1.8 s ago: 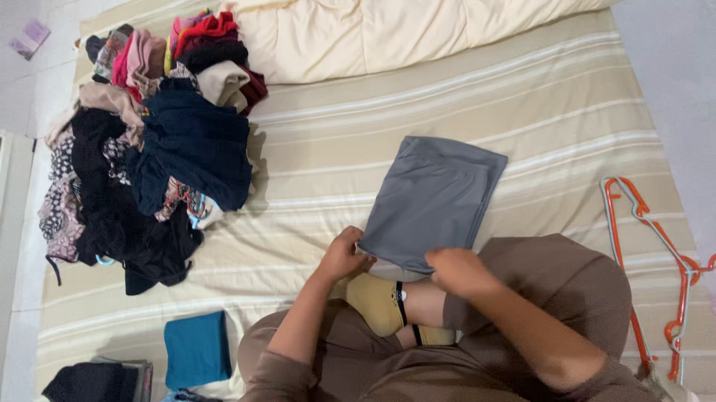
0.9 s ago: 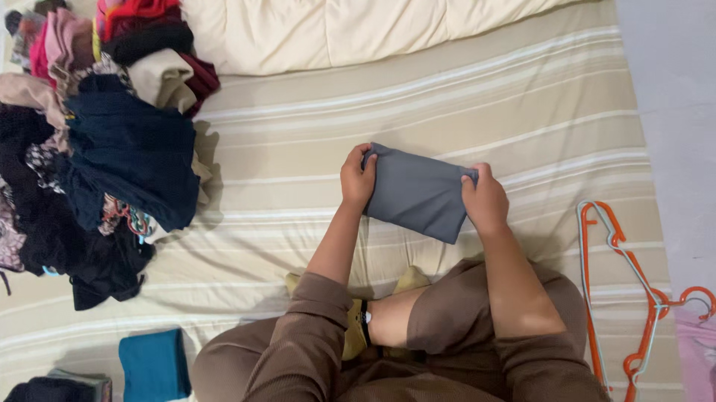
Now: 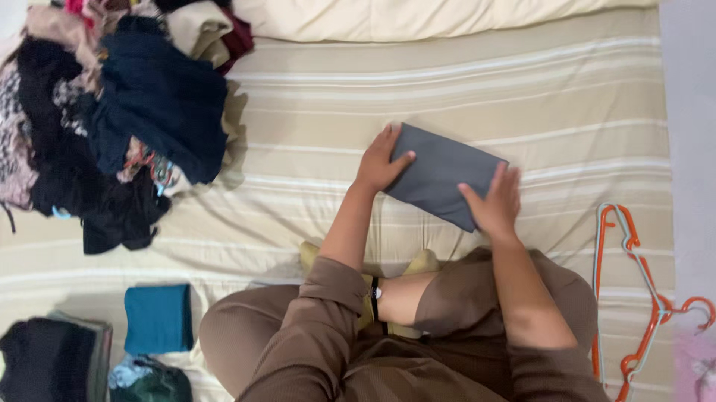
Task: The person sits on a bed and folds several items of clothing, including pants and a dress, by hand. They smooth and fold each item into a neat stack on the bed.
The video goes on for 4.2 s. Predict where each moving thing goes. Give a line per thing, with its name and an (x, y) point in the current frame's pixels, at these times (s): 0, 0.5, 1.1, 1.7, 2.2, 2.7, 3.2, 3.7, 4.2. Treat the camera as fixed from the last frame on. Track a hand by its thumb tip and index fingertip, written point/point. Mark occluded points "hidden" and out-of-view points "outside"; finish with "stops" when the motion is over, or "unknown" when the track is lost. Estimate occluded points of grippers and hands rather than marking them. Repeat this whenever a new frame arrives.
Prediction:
gray folded garment: (445, 176) (424, 189) (239, 249) (221, 256) (221, 256) (221, 256) (221, 256) (217, 257) (163, 324)
teal folded garment: (158, 318) (158, 318) (158, 318) (158, 318) (180, 326) (199, 269) (226, 259) (217, 257) (164, 324)
left hand: (416, 153)/(399, 121) (386, 174)/(370, 167) (201, 267)/(195, 270) (141, 339)/(120, 345) (157, 325)/(162, 324) (170, 287)/(178, 277) (212, 270)/(195, 270) (191, 277)/(181, 280) (164, 345)/(135, 373)
right hand: (457, 185)/(503, 159) (458, 186)/(469, 184) (261, 224)/(275, 204) (197, 268)/(210, 257) (183, 325)/(198, 313) (204, 256)/(215, 233) (237, 244)/(242, 217) (222, 238)/(230, 208) (158, 304)/(150, 270)

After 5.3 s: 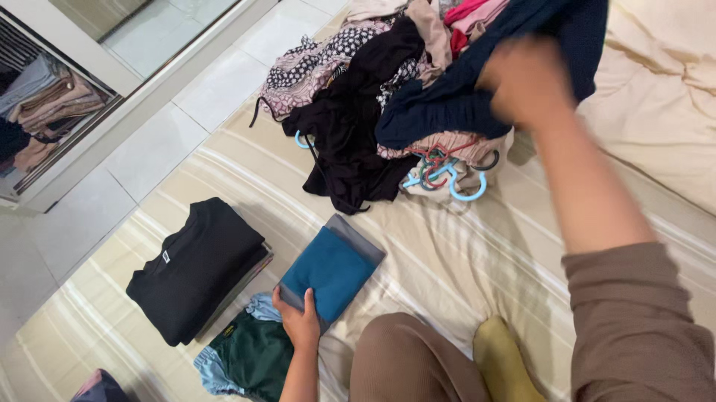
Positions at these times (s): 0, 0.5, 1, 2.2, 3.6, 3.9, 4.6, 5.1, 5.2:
gray folded garment: (333, 271) (330, 274) (317, 268) (317, 236) stops
teal folded garment: (329, 274) (326, 277) (317, 269) (319, 238) stops
navy blue garment: (498, 78) (496, 98) (567, 156) (571, 292) (550, 251) (562, 256) (545, 259) (543, 249) (549, 250)
dusty pink pants: (442, 148) (442, 148) (535, 246) (515, 396) (511, 368) (545, 383) (518, 377) (503, 367) (503, 367)
red and blue hanger pair: (439, 157) (449, 170) (654, 260) (579, 395) outside outside outside outside outside
left hand: (309, 289)/(275, 287) (307, 292)/(276, 287) (305, 296)/(262, 288) (491, 362)/(489, 354) (562, 383)/(565, 382) (566, 378)/(569, 375) outside (590, 395)/(605, 383) (595, 379)/(595, 355)
right hand: (508, 95)/(501, 87) (471, 156)/(465, 146) (674, 310)/(681, 272) outside (668, 401)/(661, 387) outside outside outside outside

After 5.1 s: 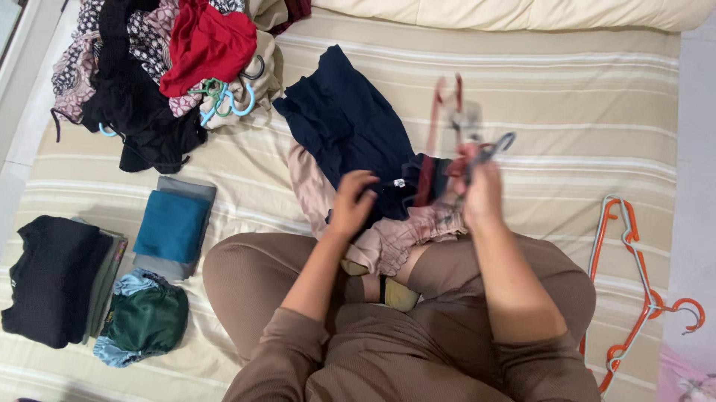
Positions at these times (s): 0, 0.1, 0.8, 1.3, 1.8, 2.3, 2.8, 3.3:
navy blue garment: (352, 132) (357, 130) (357, 130) (357, 130) (355, 142) (364, 147) (379, 150) (310, 124)
dusty pink pants: (375, 229) (375, 229) (375, 229) (375, 229) (375, 229) (375, 229) (375, 229) (385, 211)
red and blue hanger pair: (461, 156) (469, 173) (406, 197) (442, 204) outside (644, 300) (633, 288) (633, 288)
left hand: (373, 193)/(374, 178) (356, 177)/(353, 164) (397, 206)/(389, 202) (416, 202)/(411, 197) (404, 215)/(393, 189) (406, 225)/(398, 205) (397, 224)/(399, 209) (258, 174)/(225, 173)
right hand: (472, 150)/(456, 152) (481, 152)/(467, 152) (414, 196)/(415, 179) (451, 195)/(452, 190) (713, 338)/(711, 338) (624, 322)/(627, 326) (633, 281)/(648, 277) (449, 221)/(439, 197)

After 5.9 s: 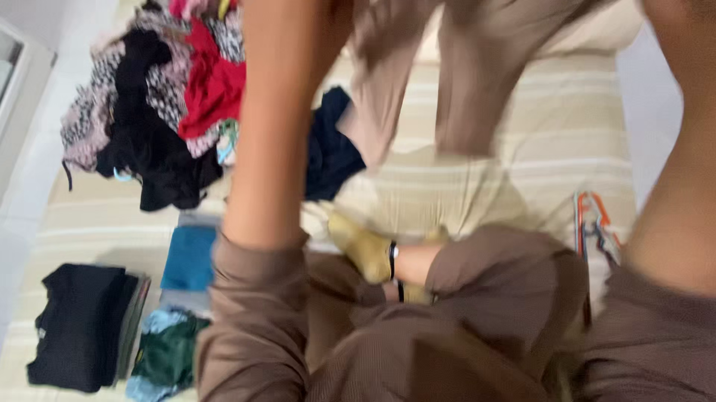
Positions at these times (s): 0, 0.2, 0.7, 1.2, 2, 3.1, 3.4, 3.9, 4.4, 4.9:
dusty pink pants: (453, 56) (418, 75) (418, 226) (408, 230) (408, 228) (396, 229) (388, 228) (395, 232) (393, 228) (436, 117)
left hand: (329, 27)/(324, 9) (361, 159)/(364, 158) (331, 197)/(340, 168) (361, 171)/(356, 153) (376, 185)/(378, 178) (385, 203)/(394, 182) (359, 184)/(343, 172) (384, 184)/(375, 183) (396, 202)/(385, 177) (400, 260)/(411, 230)
right hand: (478, 158)/(461, 145) (464, 194)/(458, 180) (499, 193)/(508, 181) (437, 169)/(447, 159) (427, 173)/(429, 165) (406, 178)/(411, 165) (392, 179)/(398, 170) (393, 173)/(401, 169) (388, 174)/(404, 157) (497, 60)/(547, 21)

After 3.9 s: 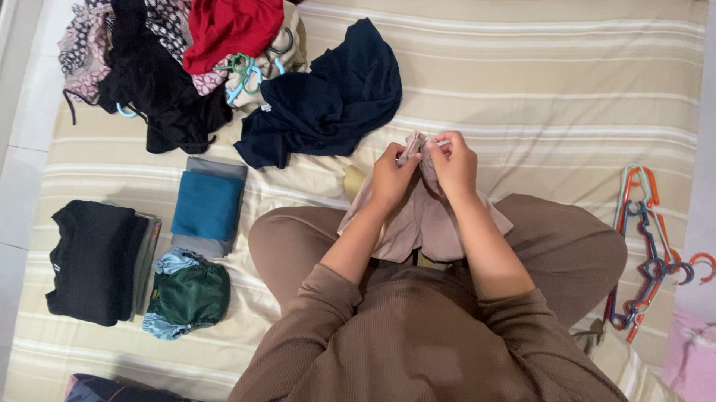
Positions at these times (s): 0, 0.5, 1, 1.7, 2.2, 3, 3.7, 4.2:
dusty pink pants: (423, 207) (422, 205) (493, 87) (532, 93) (541, 121) (517, 134) (490, 133) (494, 128)
left hand: (417, 156)/(407, 154) (433, 180)/(423, 151) (429, 239)/(445, 210) (420, 151)/(435, 147) (403, 143)/(410, 149) (383, 102)/(386, 104) (397, 144)/(393, 131) (404, 161)/(400, 160)
right hand: (430, 144)/(438, 141) (426, 147)/(446, 129) (606, 19)/outside (634, 73)/(674, 33) (696, 77)/outside (682, 117)/(701, 95) (600, 112)/(619, 103) (508, 125)/(501, 112)

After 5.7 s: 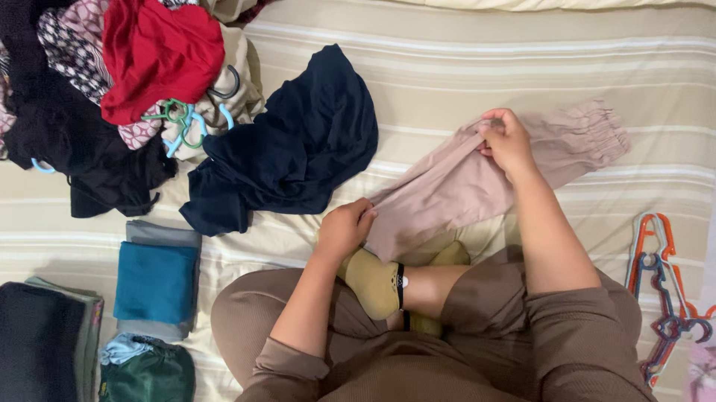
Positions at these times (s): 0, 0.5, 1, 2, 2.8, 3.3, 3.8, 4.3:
dusty pink pants: (487, 173) (492, 175) (495, 177) (487, 181) (491, 188) (491, 192) (499, 185) (529, 233)
left hand: (375, 214)/(370, 211) (364, 210)/(361, 209) (353, 211)/(355, 201) (347, 212)/(356, 210) (355, 232)/(369, 215) (361, 256)/(372, 234) (395, 250)/(398, 243) (372, 250)/(373, 224)
right hand: (480, 130)/(482, 119) (485, 130)/(490, 114) (388, 258)/(385, 245) (369, 258)/(375, 249) (378, 255)/(381, 250) (508, 205)/(510, 186) (590, 162)/(622, 155) (672, 149)/outside

